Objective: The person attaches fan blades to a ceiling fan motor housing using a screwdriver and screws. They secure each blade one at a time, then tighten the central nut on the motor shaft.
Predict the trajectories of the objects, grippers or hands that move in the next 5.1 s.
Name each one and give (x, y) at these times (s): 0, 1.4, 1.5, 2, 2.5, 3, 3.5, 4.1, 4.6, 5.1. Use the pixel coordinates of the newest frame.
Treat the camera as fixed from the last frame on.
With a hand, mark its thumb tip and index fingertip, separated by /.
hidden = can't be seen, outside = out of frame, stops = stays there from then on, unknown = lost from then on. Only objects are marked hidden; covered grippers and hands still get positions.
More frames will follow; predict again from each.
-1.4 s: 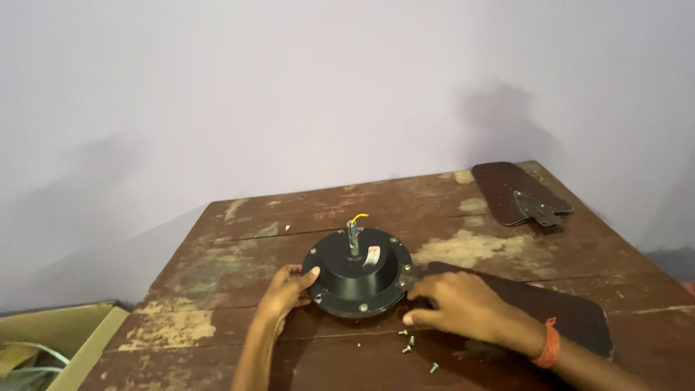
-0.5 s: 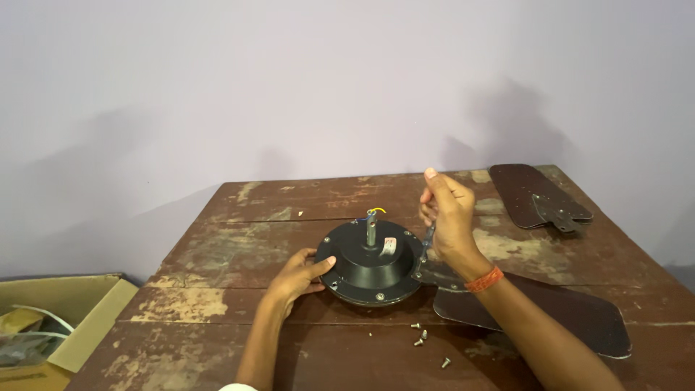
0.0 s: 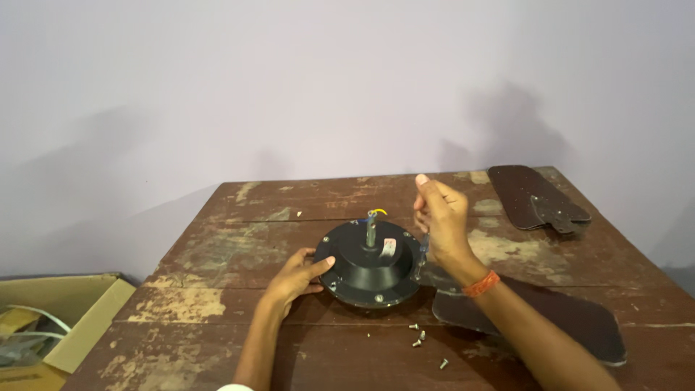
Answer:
clear blue screwdriver with red cap: (424, 248) (438, 243) (439, 257) (439, 268) (429, 269) (416, 269) (415, 245) (417, 235) (411, 234) (419, 232)
left hand: (332, 258)/(321, 254) (327, 257)/(324, 258) (323, 251)/(322, 254) stops
right hand: (423, 180)/(421, 208) (437, 221)/(435, 219) (443, 234)/(460, 238) (455, 264)/(457, 270) (454, 271)/(457, 265) (427, 278)/(407, 262) (412, 251)/(408, 240) (410, 228)/(414, 209) (405, 204)/(401, 187) (416, 206)/(404, 189)

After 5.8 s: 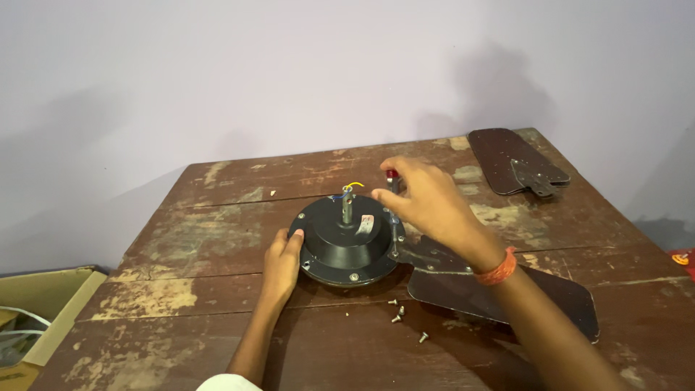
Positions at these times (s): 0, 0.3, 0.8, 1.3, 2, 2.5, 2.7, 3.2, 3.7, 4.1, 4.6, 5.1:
clear blue screwdriver with red cap: (394, 213) (396, 213) (399, 218) (401, 216) (397, 205) (397, 213) (399, 216) (402, 212) (402, 213) (402, 201) (404, 203) (407, 216)
right hand: (376, 194)/(385, 168) (386, 195)/(387, 178) (383, 198)/(398, 185) (388, 196)/(395, 183) (375, 210)/(385, 177) (385, 226)/(387, 192) (388, 206)/(401, 189) (392, 197)/(406, 181) (392, 196)/(406, 183) (386, 205)/(392, 172) (394, 204)/(395, 179) (396, 204)/(391, 183)

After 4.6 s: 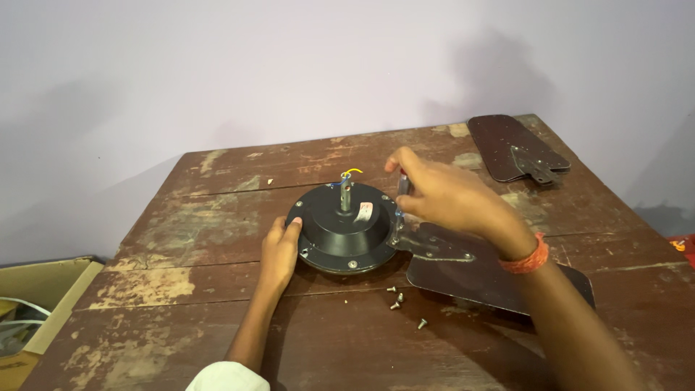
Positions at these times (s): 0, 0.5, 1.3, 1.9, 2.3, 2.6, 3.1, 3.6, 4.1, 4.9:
clear blue screwdriver with red cap: (403, 193) (406, 206) (507, 217) (496, 219) (481, 230) (423, 174) (403, 189) (407, 190) stops
small silver screw: (393, 241) (393, 241) (396, 238) (388, 252) (393, 315) stops
right hand: (393, 194)/(394, 169) (395, 194)/(390, 174) (401, 230)/(400, 219) (396, 252)/(395, 248) (370, 254)/(373, 250) (416, 153)/(419, 139) (393, 168)/(397, 158) (394, 170)/(398, 159) (396, 166)/(402, 160) (396, 163)/(406, 151)

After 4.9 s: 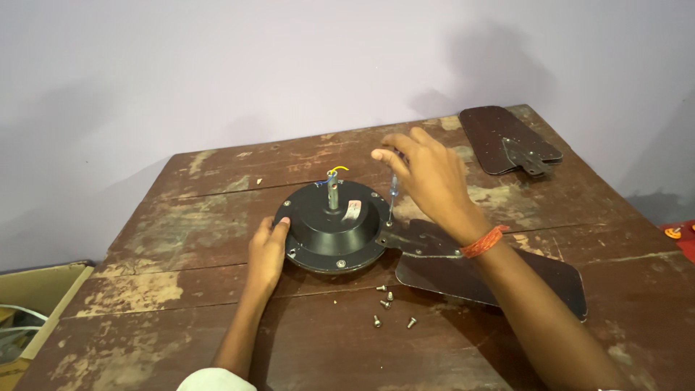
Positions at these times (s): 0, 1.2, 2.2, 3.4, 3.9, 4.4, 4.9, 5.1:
clear blue screwdriver with red cap: (394, 185) (392, 199) (391, 202) (398, 198) (391, 192) (385, 201) (384, 186) (384, 187)
right hand: (379, 160)/(391, 148) (385, 176)/(393, 162) (388, 187)/(400, 195) (382, 174)/(390, 167) (375, 177)/(382, 151) (366, 165)/(374, 150) (375, 160)/(381, 148) (368, 158)/(377, 153)

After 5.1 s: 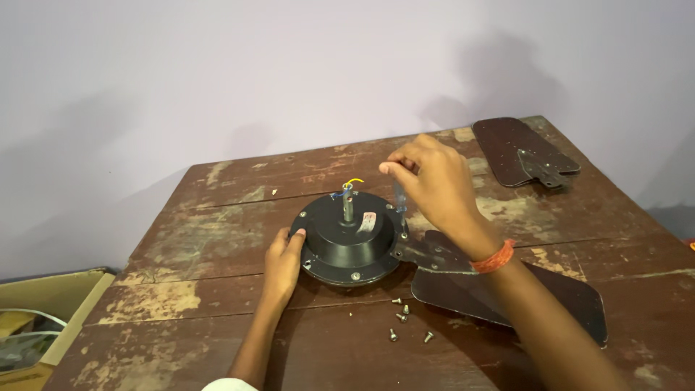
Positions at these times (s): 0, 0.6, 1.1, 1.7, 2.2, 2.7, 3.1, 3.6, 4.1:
right hand: (385, 169)/(394, 164) (398, 171)/(392, 158) (400, 169)/(392, 152) (390, 169)/(396, 164) (391, 172)/(397, 163) (402, 165)/(402, 157) (403, 163)/(400, 150) (407, 166)/(398, 151) (404, 165)/(394, 148)

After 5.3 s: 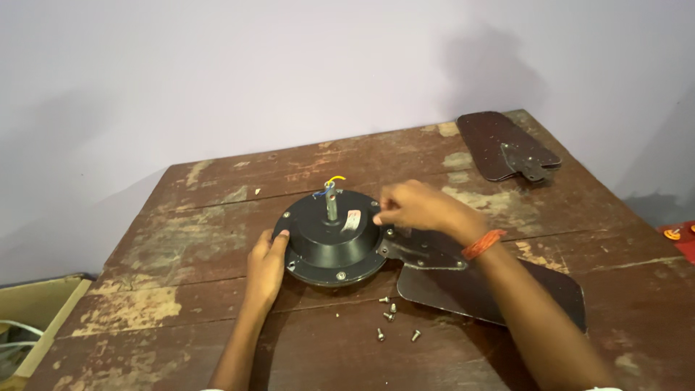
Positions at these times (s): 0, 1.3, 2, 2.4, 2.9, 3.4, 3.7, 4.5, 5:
clear blue screwdriver with red cap: hidden hidden hidden hidden hidden hidden (640, 136) (550, 193) (539, 208)
dark brown fan blade with bracket: (478, 286) (478, 286) (478, 286) (478, 286) (467, 289) (488, 249) (536, 73) (505, 152) (509, 149)
small silver screw: (390, 231) (388, 233) (378, 243) (363, 305) (366, 322) stops
right hand: (379, 219)/(390, 215) (393, 233)/(396, 230) (380, 244)/(376, 242) (372, 301)/(370, 301) (387, 258)/(380, 216) (431, 181)/(429, 171) (687, 65)/(668, 61) (569, 181)/(569, 177) (574, 184)/(566, 179)

